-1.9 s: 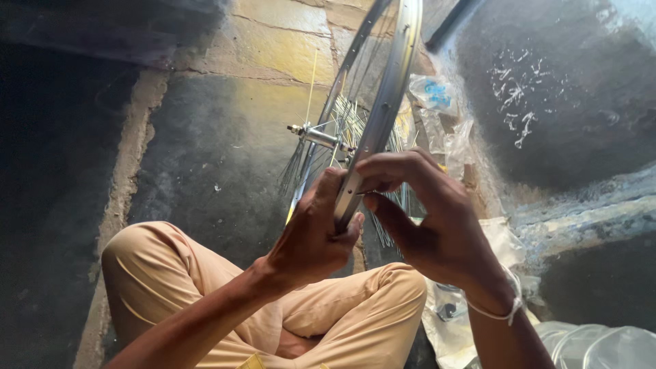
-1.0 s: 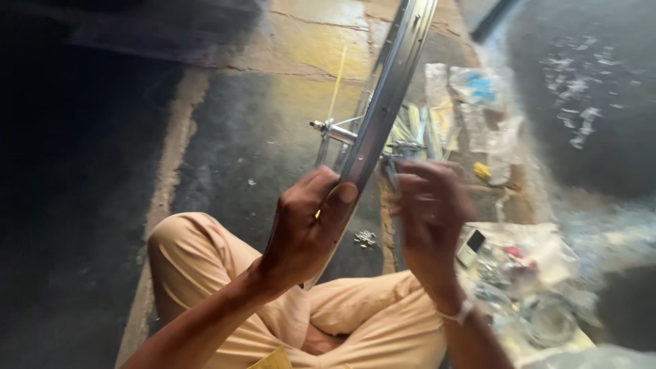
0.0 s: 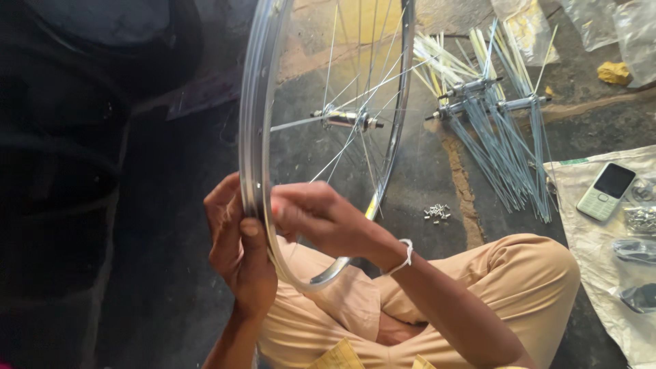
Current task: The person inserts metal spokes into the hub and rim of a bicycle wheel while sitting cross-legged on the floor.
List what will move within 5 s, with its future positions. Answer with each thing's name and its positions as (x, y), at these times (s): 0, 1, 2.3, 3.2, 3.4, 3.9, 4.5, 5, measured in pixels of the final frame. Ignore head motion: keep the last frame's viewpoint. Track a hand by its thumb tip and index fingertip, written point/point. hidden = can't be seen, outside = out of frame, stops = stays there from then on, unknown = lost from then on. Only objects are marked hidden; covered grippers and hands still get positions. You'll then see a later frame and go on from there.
silver bicycle wheel with hub and spokes: (340, 119) (339, 89) (333, 119) (318, 122) (328, 133) (343, 131) stops
left hand: (251, 227)/(257, 189) (331, 202)/(297, 196) (372, 219)/(349, 195) (216, 203)/(231, 182) (219, 195)/(237, 191) (194, 202)/(223, 208) (186, 207)/(216, 214) (207, 217)/(213, 190)
right hand: (279, 214)/(266, 218) (441, 209)/(443, 202) (336, 222)/(299, 202) (276, 171)/(291, 189) (266, 177)/(283, 194) (249, 180)/(272, 189) (252, 188)/(268, 195) (236, 229)/(240, 200)

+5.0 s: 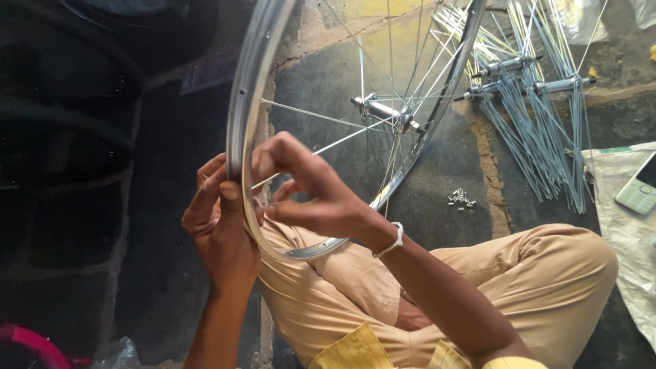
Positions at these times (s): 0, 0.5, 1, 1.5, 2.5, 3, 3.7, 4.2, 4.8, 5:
silver bicycle wheel with hub and spokes: (375, 109) (377, 110) (373, 112) (373, 103) (371, 97) (376, 93) (379, 86) (382, 95) (384, 93) (390, 83)
left hand: (229, 189)/(236, 163) (242, 189)/(248, 166) (255, 190)/(259, 167) (262, 200)/(259, 177) (379, 248)/(347, 186) (381, 242)/(349, 183) (382, 239)/(349, 182) (399, 259)/(362, 194) (398, 241)/(362, 179) (394, 231)/(360, 170)
right hand: (256, 202)/(262, 174) (277, 201)/(272, 186) (279, 187)/(270, 184) (341, 169)/(357, 144) (369, 137)/(375, 127) (370, 138)/(372, 133) (348, 137)/(349, 125) (325, 44)/(319, 24) (404, 139)/(412, 146) (405, 149)/(418, 138)

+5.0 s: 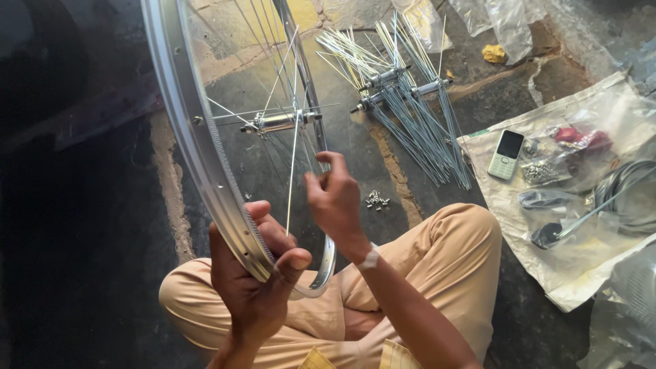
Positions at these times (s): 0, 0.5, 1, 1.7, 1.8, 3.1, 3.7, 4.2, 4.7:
silver bicycle wheel with hub and spokes: (269, 122) (254, 140) (236, 149) (235, 160) (232, 159) (253, 155) (265, 146) (268, 145) (262, 148)
left hand: (307, 255)/(263, 206) (274, 227)/(221, 196) (295, 220)/(260, 215) (315, 211)/(286, 193) (311, 210)/(283, 191) (240, 241)/(229, 210) (186, 294)/(161, 262) (184, 291)/(163, 265) (181, 290)/(160, 267)
right hand: (309, 174)/(318, 161) (387, 146)/(388, 148) (389, 206)/(392, 206) (274, 221)/(263, 215) (282, 220)/(273, 211) (281, 209)/(269, 194) (212, 279)/(196, 270) (208, 275)/(209, 272) (213, 270)/(205, 268)

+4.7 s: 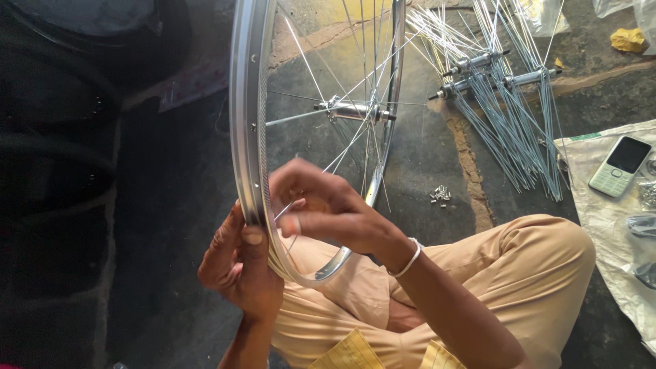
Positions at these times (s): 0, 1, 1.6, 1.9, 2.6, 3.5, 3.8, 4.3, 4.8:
silver bicycle wheel with hub and spokes: (343, 110) (292, 182) (285, 156) (325, 90) (315, 97) (300, 123) (304, 123) (333, 108) (380, 83)
left hand: (253, 230)/(239, 207) (255, 209)/(251, 173) (240, 179)/(234, 137) (347, 219)/(315, 178) (345, 192)/(321, 160) (390, 192)/(359, 148) (396, 194)/(362, 145) (295, 207)/(281, 172) (274, 208)/(265, 178)
right hand: (285, 217)/(277, 214) (194, 106)/(232, 93) (236, 64)/(251, 55) (376, 37)/(382, 28) (452, 192)/(452, 187) (328, 181)/(304, 162) (339, 175)/(312, 154) (338, 198)/(314, 180) (306, 199)/(285, 185)

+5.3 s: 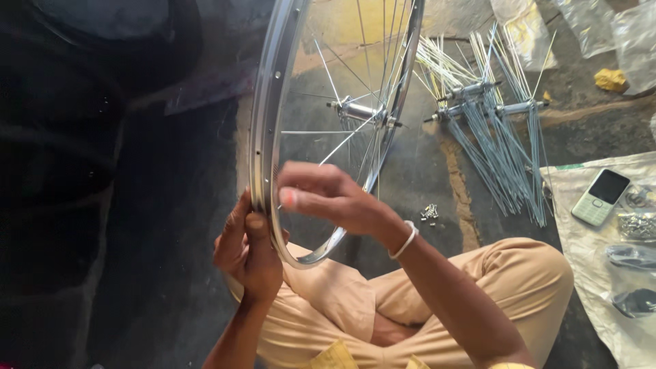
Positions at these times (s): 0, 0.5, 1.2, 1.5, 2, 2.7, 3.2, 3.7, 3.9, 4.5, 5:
silver bicycle wheel with hub and spokes: (353, 111) (342, 109) (307, 125) (292, 126) (299, 107) (291, 109) stops
left hand: (256, 222)/(251, 194) (247, 208)/(243, 189) (321, 263)/(292, 208) (306, 256)/(275, 201) (318, 127)/(298, 118) (298, 131)/(288, 129) (302, 131)/(296, 141) (284, 136)/(280, 135) (288, 135)/(281, 137) (273, 128)/(269, 129) (270, 138)/(269, 123)
right hand: (284, 209)/(278, 205) (310, 193)/(313, 169) (319, 197)/(319, 176) (387, 150)/(386, 135) (177, 22)/(171, 19) (201, 21)/(210, 25) (194, 21)/(206, 25) (193, 14)/(199, 13) (197, 18)/(200, 14) (196, 22)/(198, 19) (201, 29)/(208, 27)

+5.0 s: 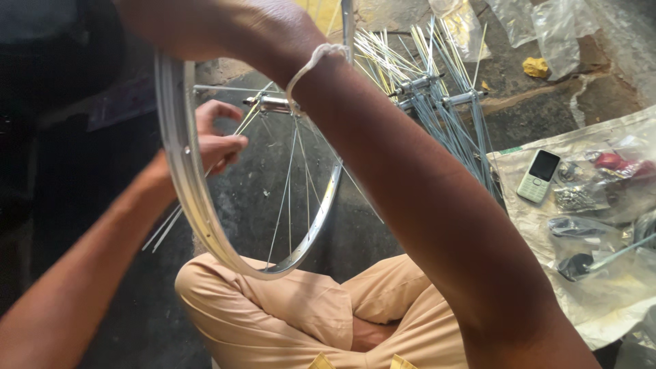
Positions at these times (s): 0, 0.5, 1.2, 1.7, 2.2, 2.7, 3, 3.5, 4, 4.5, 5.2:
silver bicycle wheel with hub and spokes: (266, 104) (267, 116) (262, 119) (282, 133) (271, 129) (279, 108) (297, 126) (273, 145) (285, 136) (261, 153) (276, 145)
left hand: (245, 140)/(242, 125) (257, 82)/(263, 81) (286, 247)/(257, 202) (303, 257)/(256, 207) (257, 220)/(202, 137) (263, 162)/(238, 107) (303, 214)/(276, 145) (310, 261)/(274, 224) (349, 227)/(322, 183) (357, 215)/(320, 170) (311, 201)/(310, 180)
right hand: (163, 27)/(170, 25) (173, 51)/(175, 53) (309, 191)/(306, 188) (298, 168)/(308, 155) (270, 210)/(276, 195) (300, 104)/(294, 103) (300, 154)/(295, 133) (406, 219)/(413, 214) (392, 206)/(397, 199) (296, 192)/(253, 160) (333, 175)/(328, 159)

